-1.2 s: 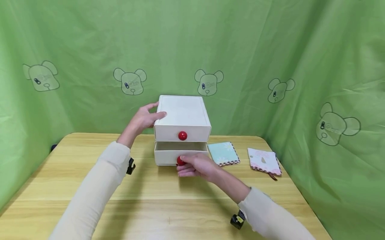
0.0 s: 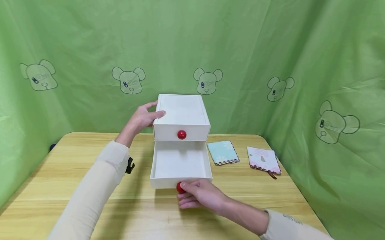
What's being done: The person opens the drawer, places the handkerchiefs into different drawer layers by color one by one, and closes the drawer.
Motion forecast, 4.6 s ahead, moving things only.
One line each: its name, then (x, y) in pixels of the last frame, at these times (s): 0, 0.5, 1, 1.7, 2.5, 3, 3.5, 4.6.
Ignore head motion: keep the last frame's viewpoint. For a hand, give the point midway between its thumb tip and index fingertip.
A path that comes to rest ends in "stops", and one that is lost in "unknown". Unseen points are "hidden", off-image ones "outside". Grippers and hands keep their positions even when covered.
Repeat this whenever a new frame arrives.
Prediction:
right hand: (188, 187) (190, 190) (208, 170) (237, 133) (279, 139) unknown

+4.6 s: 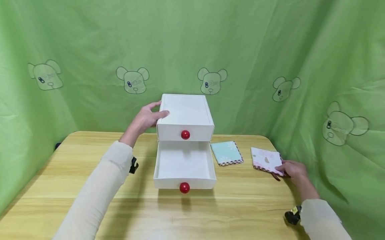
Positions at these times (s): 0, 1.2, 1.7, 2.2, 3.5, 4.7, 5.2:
folded pink handkerchief: (267, 161) (266, 162) (262, 161) (262, 158) (248, 145) (216, 146) (198, 149)
right hand: (288, 165) (286, 164) (283, 162) (282, 158) (268, 139) (237, 136) (218, 140)

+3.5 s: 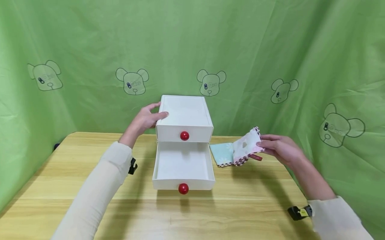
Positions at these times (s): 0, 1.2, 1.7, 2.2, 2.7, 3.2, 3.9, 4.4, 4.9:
folded pink handkerchief: (247, 146) (214, 147) (197, 150) (190, 154) (190, 158) (189, 161) (181, 163) stops
right hand: (267, 140) (235, 138) (217, 141) (207, 148) (207, 152) (211, 155) (204, 157) (209, 156) (202, 162)

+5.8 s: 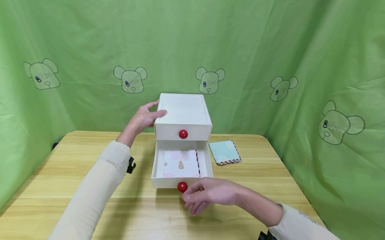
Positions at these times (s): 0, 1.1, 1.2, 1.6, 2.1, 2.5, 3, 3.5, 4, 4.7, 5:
white drawer with red knob: (182, 180) (182, 177) (181, 175) (181, 170) (180, 159) (179, 152) (177, 147) stops
right hand: (194, 198) (190, 186) (190, 184) (191, 177) (191, 165) (190, 156) (191, 149) (191, 150) (193, 163) (189, 160) (188, 160)

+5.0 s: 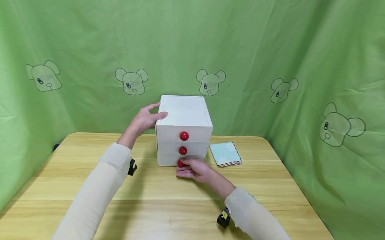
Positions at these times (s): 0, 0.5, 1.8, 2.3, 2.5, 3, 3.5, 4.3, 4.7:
white drawer with red knob: (177, 161) (178, 161) (180, 174) (180, 176) (180, 179) (180, 191) (181, 196) (181, 199) (181, 199)
right hand: (189, 161) (189, 162) (190, 177) (189, 180) (189, 184) (189, 197) (188, 203) (189, 211) (196, 212)

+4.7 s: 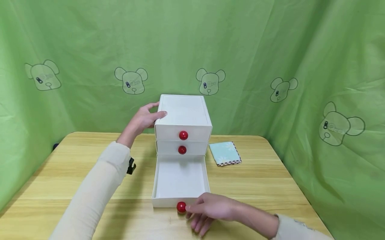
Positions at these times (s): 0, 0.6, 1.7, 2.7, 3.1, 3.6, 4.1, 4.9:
right hand: (196, 211) (212, 165) (248, 144) (243, 152) stops

